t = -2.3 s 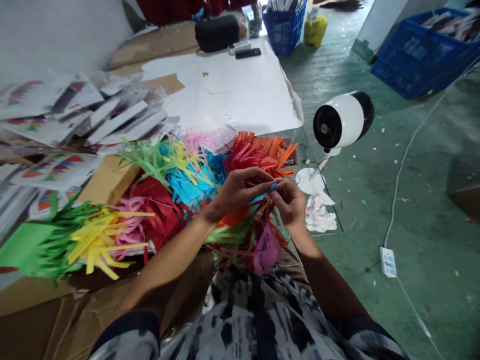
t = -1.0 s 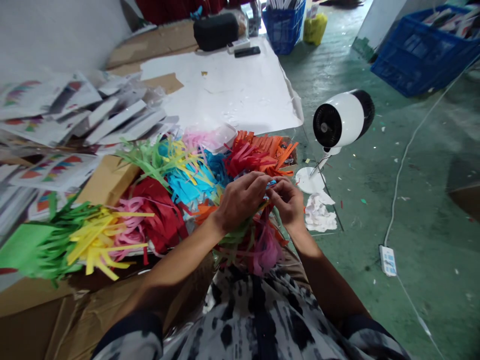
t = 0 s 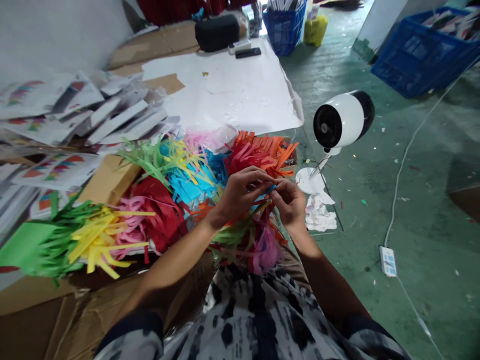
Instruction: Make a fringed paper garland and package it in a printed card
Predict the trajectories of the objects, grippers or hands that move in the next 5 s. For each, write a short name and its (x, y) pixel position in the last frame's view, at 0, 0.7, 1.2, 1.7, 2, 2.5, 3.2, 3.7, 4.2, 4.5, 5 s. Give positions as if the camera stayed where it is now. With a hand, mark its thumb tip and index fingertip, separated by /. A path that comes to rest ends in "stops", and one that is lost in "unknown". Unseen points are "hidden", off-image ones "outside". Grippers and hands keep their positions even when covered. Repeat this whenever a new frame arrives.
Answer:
multicolored paper tassel garland: (253, 238) (258, 235) (258, 236) (255, 231) (255, 234) (251, 233) (251, 226) (250, 224) stops
blue paper tassel: (253, 198) (252, 202) (254, 199) (245, 200) (239, 210) (234, 204) (249, 193) (253, 189) (251, 188) (248, 189) (244, 192)
red paper tassel: (246, 156) (246, 156) (246, 156) (246, 156) (246, 156) (220, 165) (251, 179) stops
left hand: (275, 185)/(276, 183) (272, 180)/(273, 177) (270, 200)/(267, 194) (243, 210)/(242, 207) (226, 205)/(221, 213) (228, 164)/(228, 154) (258, 171)/(259, 178) (262, 171)/(262, 168) (260, 168)/(261, 167) (261, 172)/(263, 174) (258, 171)/(259, 168)
right hand: (269, 191)/(276, 198) (266, 184)/(271, 183) (277, 181)/(280, 183) (283, 177)/(284, 183) (284, 177)/(286, 184) (277, 174)/(280, 183) (264, 169)/(266, 167) (266, 166)/(267, 171) (265, 165)/(268, 175) (262, 167)/(265, 170) (262, 167)/(266, 169)

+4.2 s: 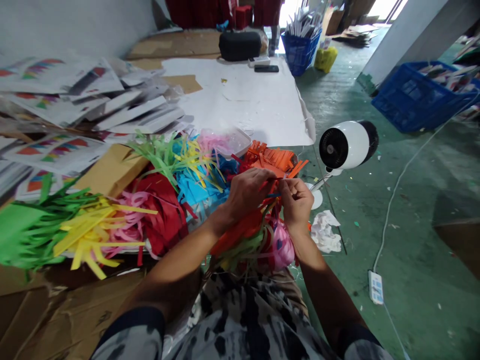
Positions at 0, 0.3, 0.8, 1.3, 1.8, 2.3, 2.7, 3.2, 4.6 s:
blue paper tassel: (264, 200) (260, 200) (255, 202) (241, 208) (241, 209) (240, 211) (238, 211) (239, 211) (246, 208)
red paper tassel: (264, 189) (263, 191) (261, 190) (257, 191) (257, 191) (256, 193) (255, 192) (258, 194) (252, 199)
left hand: (275, 182)/(275, 180) (275, 185)/(275, 187) (273, 184)/(273, 181) (276, 186)/(271, 183) (276, 184)/(271, 182) (275, 188)/(270, 187) (272, 177)/(265, 181) (275, 178)/(268, 183) (274, 171)/(272, 175)
right hand: (282, 180)/(282, 189) (278, 182)/(279, 184) (278, 181)/(279, 183) (275, 183)/(275, 184) (275, 183)/(276, 183) (276, 183)/(278, 188) (272, 184)/(273, 188) (271, 183)/(271, 190) (267, 179)/(269, 180)

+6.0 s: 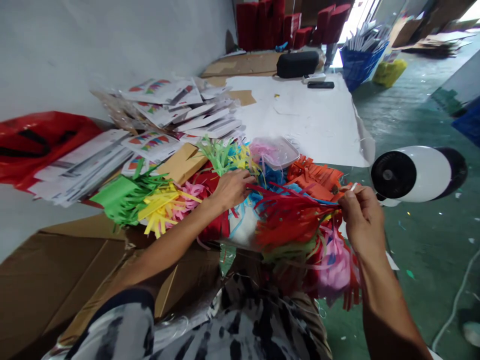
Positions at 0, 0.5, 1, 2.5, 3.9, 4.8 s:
multicolored paper tassel garland: (306, 240) (305, 237) (299, 238) (294, 249) (294, 248) (291, 244)
red paper tassel: (283, 209) (283, 204) (283, 206) (277, 233) (277, 234) hidden
yellow paper tassel: (242, 158) (244, 160) (265, 170) (310, 193) (307, 196) (298, 200)
left hand: (249, 189)/(254, 184) (247, 185)/(251, 189) (291, 145)/(294, 126) (314, 193)/(310, 187) (317, 202)/(313, 186) (304, 191)/(299, 190)
right hand: (348, 192)/(342, 198) (338, 195)/(334, 199) (333, 194)/(326, 196) (310, 193)/(312, 198) (315, 194)/(313, 190) (308, 196)/(306, 198)

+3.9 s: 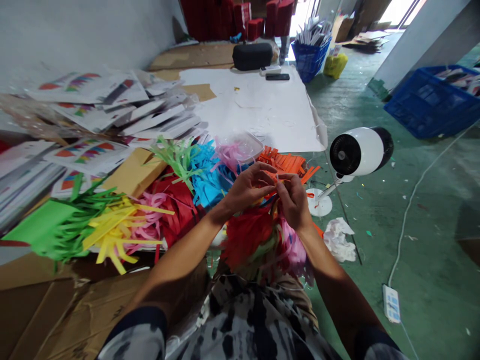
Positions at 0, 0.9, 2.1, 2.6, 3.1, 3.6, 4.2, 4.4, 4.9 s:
light green paper tassel: (177, 158) (177, 158) (212, 175) (229, 182) (227, 186) (228, 188) (229, 189) stops
left hand: (280, 190)/(276, 175) (267, 181)/(264, 182) (226, 167)/(227, 162) (270, 181)/(269, 181) (273, 187)/(276, 183) (272, 188)/(276, 187) (269, 187)/(269, 185) (272, 186)/(269, 188) (269, 182)/(263, 180)
right hand: (278, 183)/(277, 179) (273, 185)/(272, 188) (274, 185)/(275, 188) (274, 184)/(274, 188) (274, 184)/(274, 187) (273, 185)/(273, 187) (275, 188)/(274, 191) stops

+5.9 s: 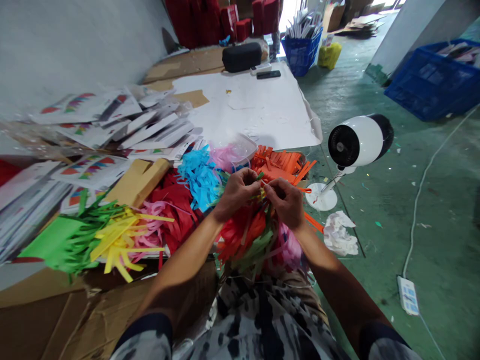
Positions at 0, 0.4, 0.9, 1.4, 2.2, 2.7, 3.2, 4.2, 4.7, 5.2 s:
multicolored paper tassel garland: (259, 235) (261, 234) (260, 235) (261, 235) (265, 256) (237, 316) (213, 332) hidden hidden (220, 327)
light green paper tassel: (223, 188) (224, 188) (223, 189) (225, 189) (251, 215) (216, 264) (189, 286) hidden hidden (220, 228)
white string: hidden hidden hidden hidden (261, 198) (218, 256) (168, 302) (313, 204) (330, 256) outside
left hand: (264, 184)/(257, 181) (265, 186)/(262, 184) (271, 183)/(268, 177) (267, 179)/(265, 178) (273, 244)/(271, 218) (251, 292)/(239, 266) (235, 291)/(231, 265) unknown
right hand: (264, 185)/(267, 193) (266, 185)/(267, 192) (268, 185)/(271, 193) (270, 184)/(269, 176) (255, 210)/(260, 209) (208, 281)/(224, 262) (149, 335)/(183, 304) outside unknown

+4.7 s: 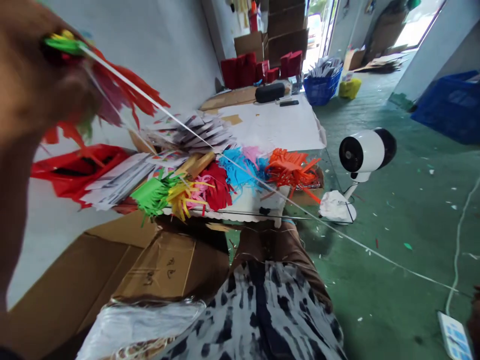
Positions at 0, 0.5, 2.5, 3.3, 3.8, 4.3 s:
multicolored paper tassel garland: hidden (245, 204) (264, 175) (259, 171) (254, 172) (255, 167)
light green paper tassel: hidden (250, 154) (262, 161) hidden hidden hidden
white string: (314, 198) (323, 236) (298, 132) (296, 112) (320, 116) (270, 144)

